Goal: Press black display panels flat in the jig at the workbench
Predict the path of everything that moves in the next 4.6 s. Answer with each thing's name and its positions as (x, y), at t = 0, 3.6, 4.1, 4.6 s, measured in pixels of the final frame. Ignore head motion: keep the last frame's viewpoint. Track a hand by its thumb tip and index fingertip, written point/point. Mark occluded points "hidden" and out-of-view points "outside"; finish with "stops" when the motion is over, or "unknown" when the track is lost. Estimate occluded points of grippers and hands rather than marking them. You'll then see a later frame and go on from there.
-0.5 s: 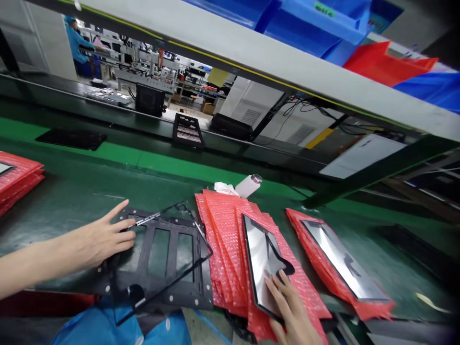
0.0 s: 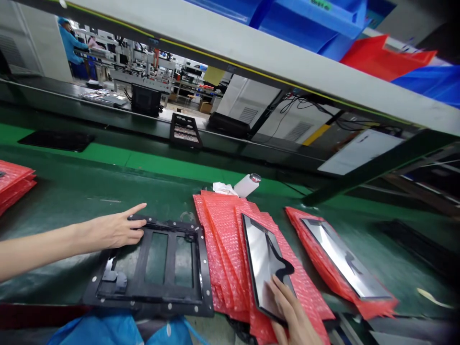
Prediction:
black display panel: (268, 268) (161, 254) (163, 259) (158, 261)
left hand: (125, 236)/(140, 246) (116, 259)/(127, 227) (117, 267)/(128, 227) (123, 251)/(130, 231)

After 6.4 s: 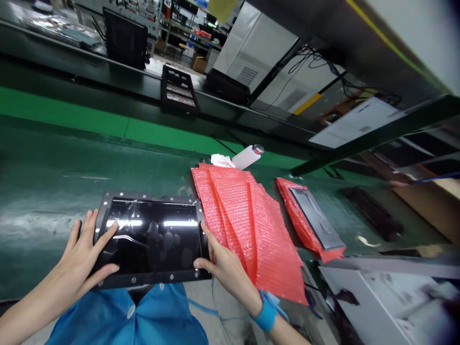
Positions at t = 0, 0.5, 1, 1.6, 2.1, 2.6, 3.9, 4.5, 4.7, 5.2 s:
black display panel: (152, 237) (153, 253) (140, 254) (140, 256) (132, 260) (153, 253) (73, 93) stops
black display panel: (316, 218) (316, 218) (316, 218) hidden hidden hidden (320, 215) (326, 215) (329, 215) (348, 205)
thin black plastic bezel: (227, 146) (227, 146) (227, 146) (227, 146) (227, 146) (227, 146) (227, 146) (194, 124) (187, 122) (187, 116)
red bubble wrap sleeve: (308, 221) (308, 221) (308, 221) (308, 221) (308, 221) (308, 221) (315, 216) (324, 218) (327, 218) (353, 210)
left hand: (114, 255)/(117, 223) (110, 253)/(109, 222) (112, 265)/(103, 224) (105, 249)/(109, 223) (106, 246)/(110, 227) (106, 237)/(108, 208) (95, 101)/(85, 98) (191, 144)/(188, 136) (195, 142)/(191, 134) (186, 131)/(180, 126)
right hand: (195, 256)/(203, 223) (190, 233)/(192, 209) (168, 210)/(157, 196) (174, 201)/(165, 189) (181, 203)/(177, 189) unknown

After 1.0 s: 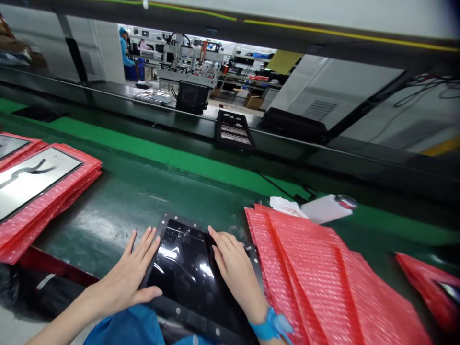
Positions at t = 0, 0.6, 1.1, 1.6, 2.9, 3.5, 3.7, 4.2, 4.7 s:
black display panel: (198, 278) (199, 279) (196, 279) (217, 280) (173, 144) stops
black display panel: (451, 292) hidden hidden hidden outside outside outside outside outside
thin black plastic bezel: (287, 189) (287, 189) (287, 189) (287, 189) (287, 189) (255, 166) (246, 163) (247, 159) (272, 190)
red bubble wrap sleeve: (431, 290) (431, 290) (431, 290) (431, 290) outside outside outside outside outside
left hand: (159, 282)/(161, 238) (158, 263)/(164, 239) (160, 260)/(164, 244) (169, 251)/(170, 226) (169, 140)/(162, 137) (246, 182)/(243, 174) (251, 181)/(246, 172) (241, 169)/(235, 163) (214, 206)/(210, 191)
right hand: (217, 246)/(208, 227) (226, 238)/(219, 223) (235, 242)/(232, 227) unknown

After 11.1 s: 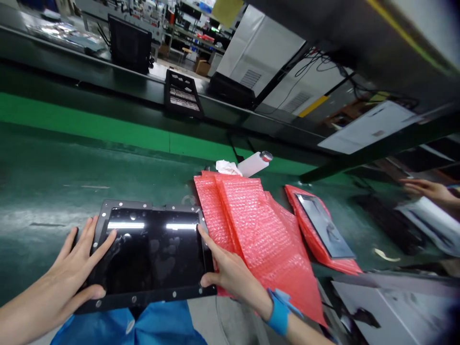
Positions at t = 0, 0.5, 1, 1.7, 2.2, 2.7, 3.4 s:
black display panel: (149, 253) (147, 262) (141, 274) hidden (144, 122) (141, 100) (141, 100)
black display panel: (325, 226) (325, 226) (325, 226) (325, 226) (325, 226) (334, 222) (337, 229)
thin black plastic bezel: (243, 149) (243, 149) (243, 149) (243, 149) (243, 149) (243, 149) (237, 135)
red bubble wrap sleeve: (318, 231) (318, 231) (318, 231) (318, 231) (318, 231) (325, 226) (334, 236)
left hand: (100, 271)/(110, 235) (112, 287)/(105, 236) (118, 304)/(96, 242) (103, 185)/(106, 178) unknown
right hand: (205, 272)/(202, 225) (205, 244)/(198, 225) (172, 217)/(156, 200) (275, 239)/(285, 205) (403, 282)/(408, 278) (328, 242)/(333, 242) (324, 250)/(330, 242)

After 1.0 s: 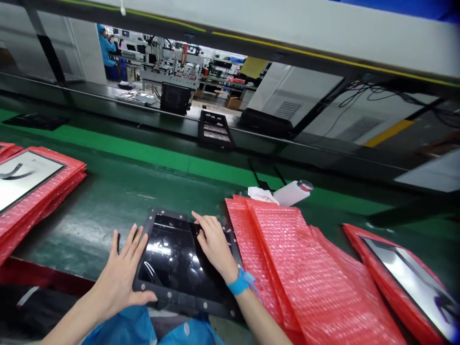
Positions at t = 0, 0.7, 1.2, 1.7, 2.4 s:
black display panel: (183, 259) (237, 190) (209, 155) (198, 143) (198, 143)
black display panel: (415, 286) (415, 286) (415, 286) (440, 293) (435, 297)
thin black plastic bezel: (267, 179) (267, 179) (267, 179) (267, 179) (251, 167)
red bubble wrap sleeve: (402, 287) (402, 287) (402, 287) (421, 294) (430, 305)
left hand: (155, 297)/(147, 235) (164, 190)/(164, 187) unknown
right hand: (205, 230)/(192, 213) (297, 244)/(301, 216) outside (438, 326)/(449, 328) (420, 327)/(432, 318)

